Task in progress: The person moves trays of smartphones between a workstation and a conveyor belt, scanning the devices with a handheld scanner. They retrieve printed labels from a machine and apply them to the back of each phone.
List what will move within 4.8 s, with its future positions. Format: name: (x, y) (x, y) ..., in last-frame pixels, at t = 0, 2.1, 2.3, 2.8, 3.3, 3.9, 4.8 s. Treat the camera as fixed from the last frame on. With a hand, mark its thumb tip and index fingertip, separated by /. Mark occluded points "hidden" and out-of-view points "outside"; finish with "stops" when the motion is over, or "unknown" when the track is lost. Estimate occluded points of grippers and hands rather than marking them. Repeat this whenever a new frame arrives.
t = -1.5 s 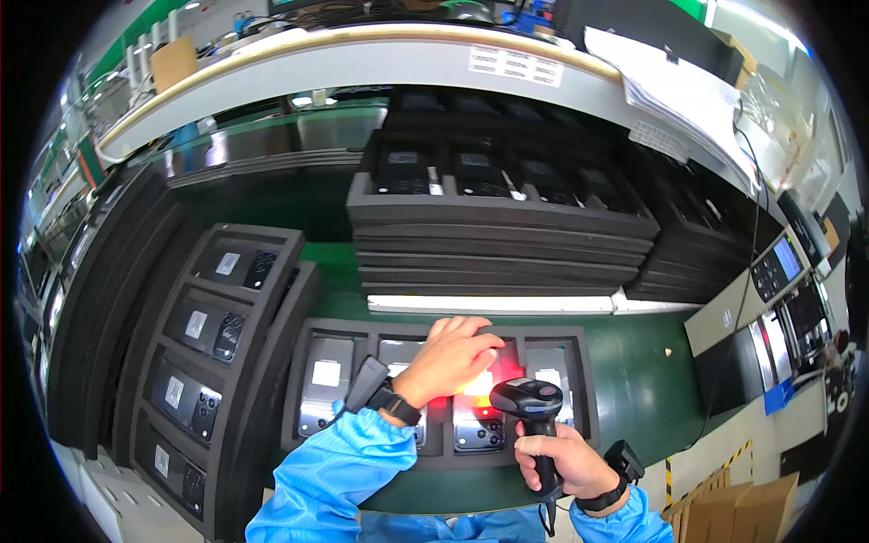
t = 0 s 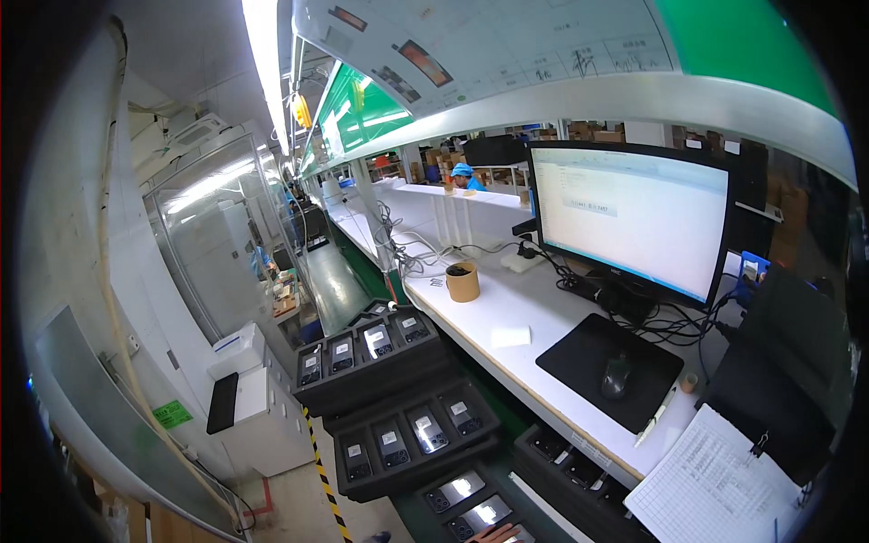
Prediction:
left hand: outside/(523, 542) outside/(518, 542) outside outside/(510, 532) outside/(494, 534) outside outside/(478, 531)

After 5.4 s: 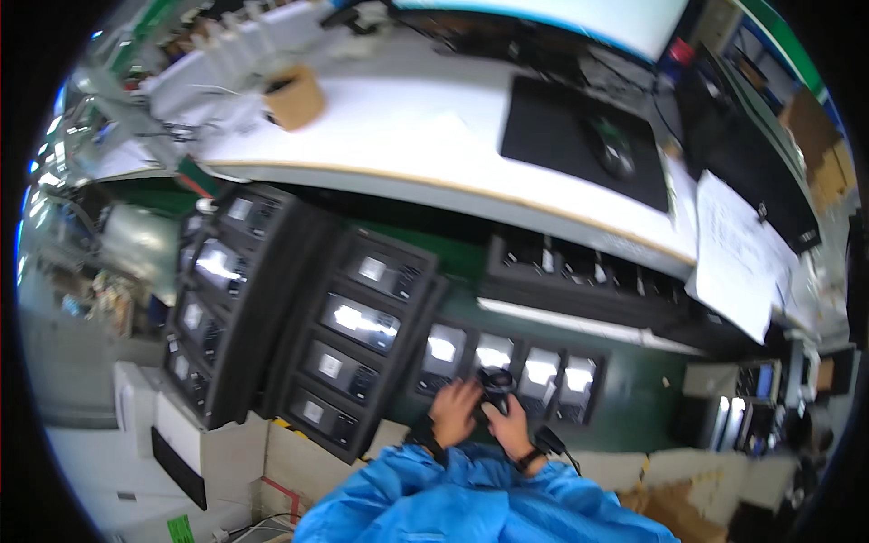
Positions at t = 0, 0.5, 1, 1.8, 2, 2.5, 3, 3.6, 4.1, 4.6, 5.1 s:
black handheld barcode scanner: (497, 386) (502, 389) (518, 384) hidden hidden hidden hidden (625, 390) (640, 395) stops
black foam tray of four tagged phones: hidden hidden hidden hidden hidden hidden (373, 321) (343, 339) (348, 353) stops
white printed label: hidden hidden hidden hidden hidden hidden hidden hidden (730, 416) (722, 410) (630, 423)
left hand: (472, 418)/(479, 391) (471, 418)/(483, 387) (459, 336)/(461, 325) (390, 211)/(383, 208) (388, 207)/(384, 204) (388, 216)/(380, 199) (320, 375)/(330, 321) (285, 417)/(280, 385) (445, 406)/(437, 380) (470, 393)/(464, 373) (467, 402)/(457, 380)
right hand: (487, 405)/(492, 400) (487, 409)/(495, 405) (520, 409)/(531, 392) (583, 360)/(597, 349) (584, 362)/(597, 351) (584, 361)/(596, 351) (598, 375)/(608, 367) (618, 400)/(624, 392) (636, 400)/(654, 394) (720, 410)/(715, 405) (626, 432)/(618, 441)

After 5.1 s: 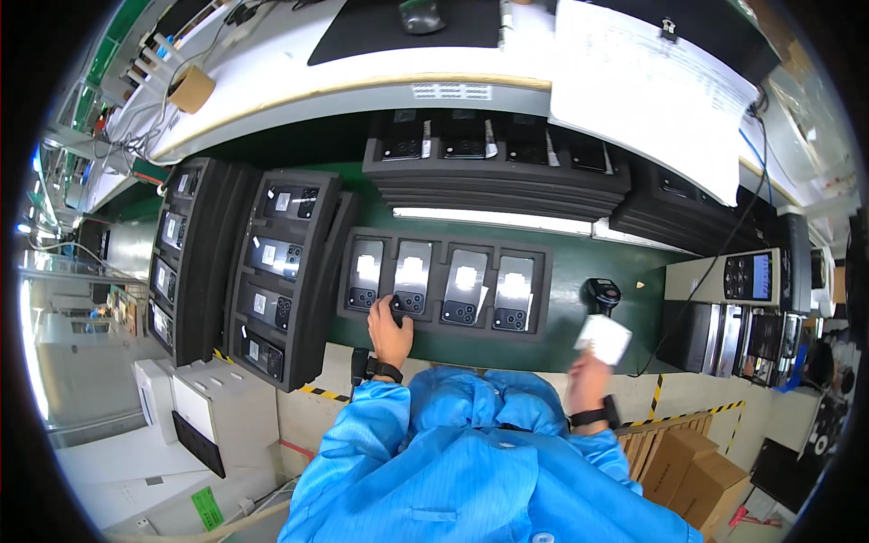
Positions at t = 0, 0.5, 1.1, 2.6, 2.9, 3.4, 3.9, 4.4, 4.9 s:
black handheld barcode scanner: (599, 297) (599, 297) (599, 297) (388, 289) (383, 285) hidden hidden hidden hidden
white printed label: (603, 338) (504, 308) (445, 300) hidden hidden hidden hidden hidden hidden
left hand: (406, 319)/(391, 296) (416, 321)/(400, 289) (420, 308)/(405, 281) (407, 316)/(373, 289) (408, 305)/(374, 275) (413, 304)/(391, 276) (415, 301)/(387, 276) (408, 303)/(384, 273) (403, 306)/(387, 278)
right hand: (595, 347)/(586, 359) (492, 321)/(488, 325) (441, 315)/(441, 318) (394, 310)/(403, 322) (397, 300)/(405, 300) (509, 299)/(528, 299) (492, 287)/(509, 287) (505, 284)/(519, 286) (533, 302)/(544, 307)

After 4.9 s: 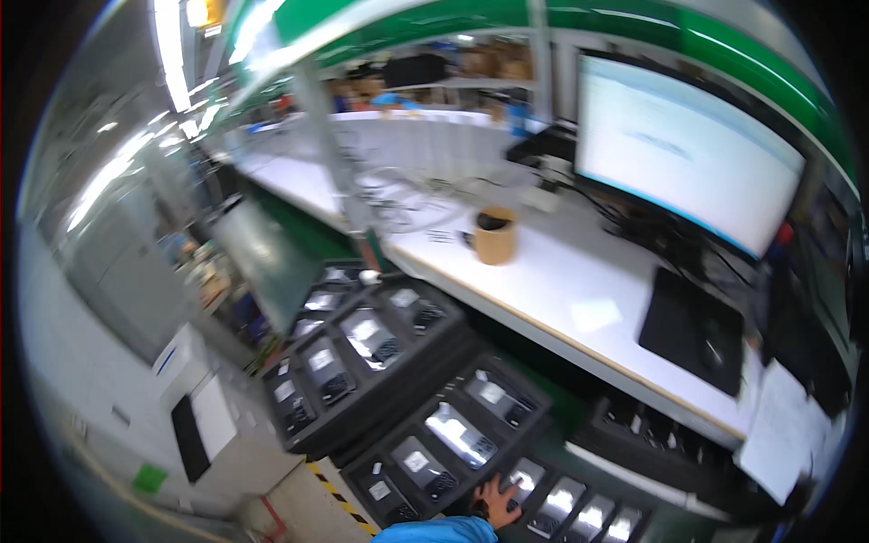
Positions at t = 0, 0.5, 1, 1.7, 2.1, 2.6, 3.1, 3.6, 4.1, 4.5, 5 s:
black foam tray of four phones: (573, 510) (573, 510) (573, 510) (573, 510) (573, 510) (573, 510) (573, 510) (570, 512) (604, 525) (669, 453) (665, 445)
dark smartphone with white sticker: (588, 520) (588, 520) (588, 520) (588, 520) (588, 520) (588, 520) (588, 520) (588, 520) (625, 534) (689, 461) (684, 451)
dark smartphone with white sticker: (555, 506) (555, 506) (555, 506) (555, 506) (555, 506) (555, 506) (555, 506) (555, 506) (583, 523) (655, 445) (653, 434)
dark smartphone with white sticker: (521, 483) (521, 483) (521, 483) (521, 482) (523, 483) (522, 482) (516, 481) (522, 489) (545, 513) (628, 433) (633, 426)
white printed label: hidden hidden hidden hidden hidden outside (492, 495) hidden hidden hidden hidden
left hand: (519, 510)/(518, 483) (502, 502)/(506, 472) (501, 496)/(498, 466) (496, 495)/(485, 473) (500, 496)/(481, 479) (492, 493)/(482, 484) (492, 497)/(477, 483) (489, 493)/(473, 479) (487, 503)/(487, 504) (579, 414)/(574, 405) (574, 395)/(574, 389)
right hand: (609, 538)/(613, 542) outside outside unknown

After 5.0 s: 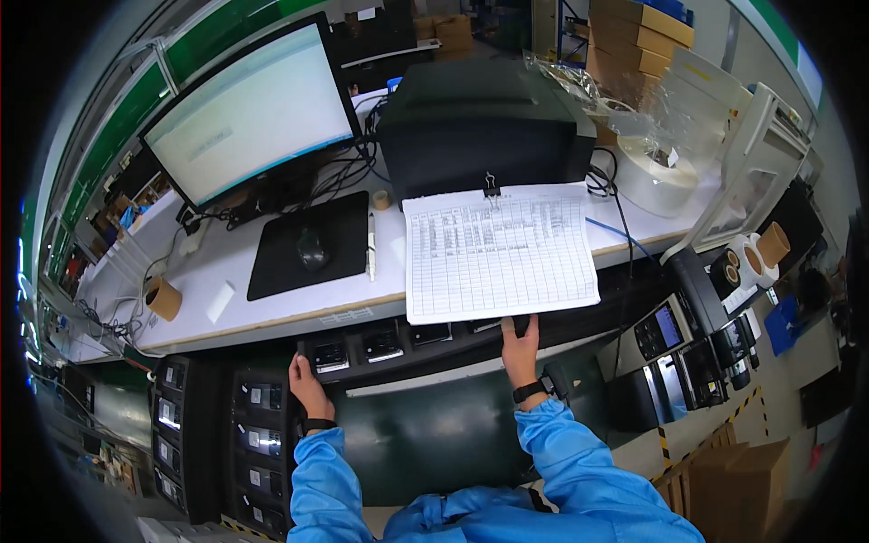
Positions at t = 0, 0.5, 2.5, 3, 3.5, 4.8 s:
stack of black foam trays: (418, 361) (418, 361) (389, 306) (387, 290) (394, 266) hidden
left hand: (300, 358)/(304, 352) (315, 339)/(318, 343) (423, 493)/(417, 483) (400, 487)/(395, 480) (396, 484)/(394, 479) (361, 482)/(342, 474)
right hand: (505, 320)/(526, 304) (519, 302)/(534, 297) (479, 322)/(489, 311) (495, 317)/(482, 298) (491, 268)/(474, 260) (574, 355)/(578, 347)

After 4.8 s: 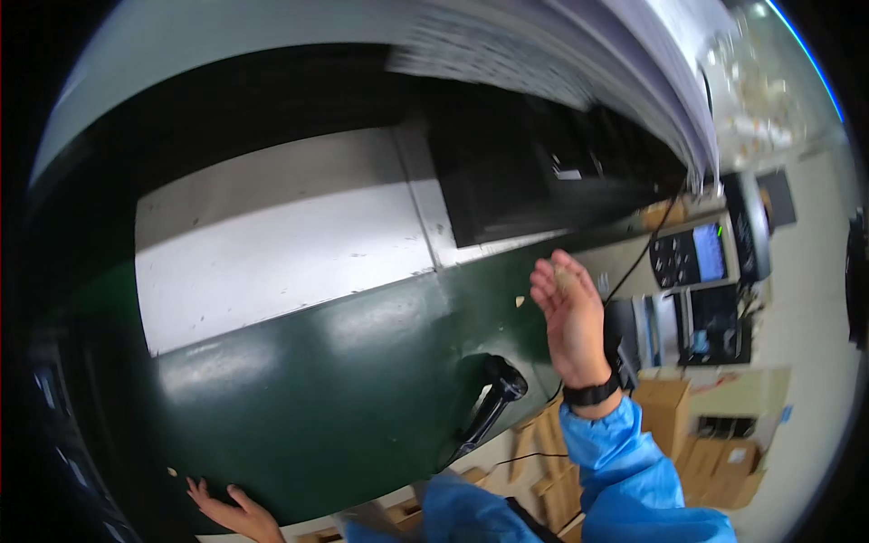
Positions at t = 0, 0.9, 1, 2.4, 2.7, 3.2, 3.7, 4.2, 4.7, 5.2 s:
black foam tray of four tagged phones: (61, 421) (61, 421) (61, 421) (106, 472) (108, 476) (125, 421) (135, 430) (155, 481) (170, 506) (170, 515)
left hand: (224, 488)/(195, 481) (244, 471)/(207, 461) (250, 469)/(211, 460) outside/(175, 531) outside/(176, 531) (174, 536)/(171, 524) (168, 538)/(168, 526) outside/(187, 540) outside outside
right hand: (559, 267)/(551, 253) (518, 375)/(521, 351) (521, 376)/(531, 352) (235, 458)/(223, 430) (98, 337)/(94, 290) (99, 293)/(114, 258) (120, 303)/(137, 276) (167, 399)/(188, 359) (240, 414)/(243, 413) (199, 432)/(221, 420)

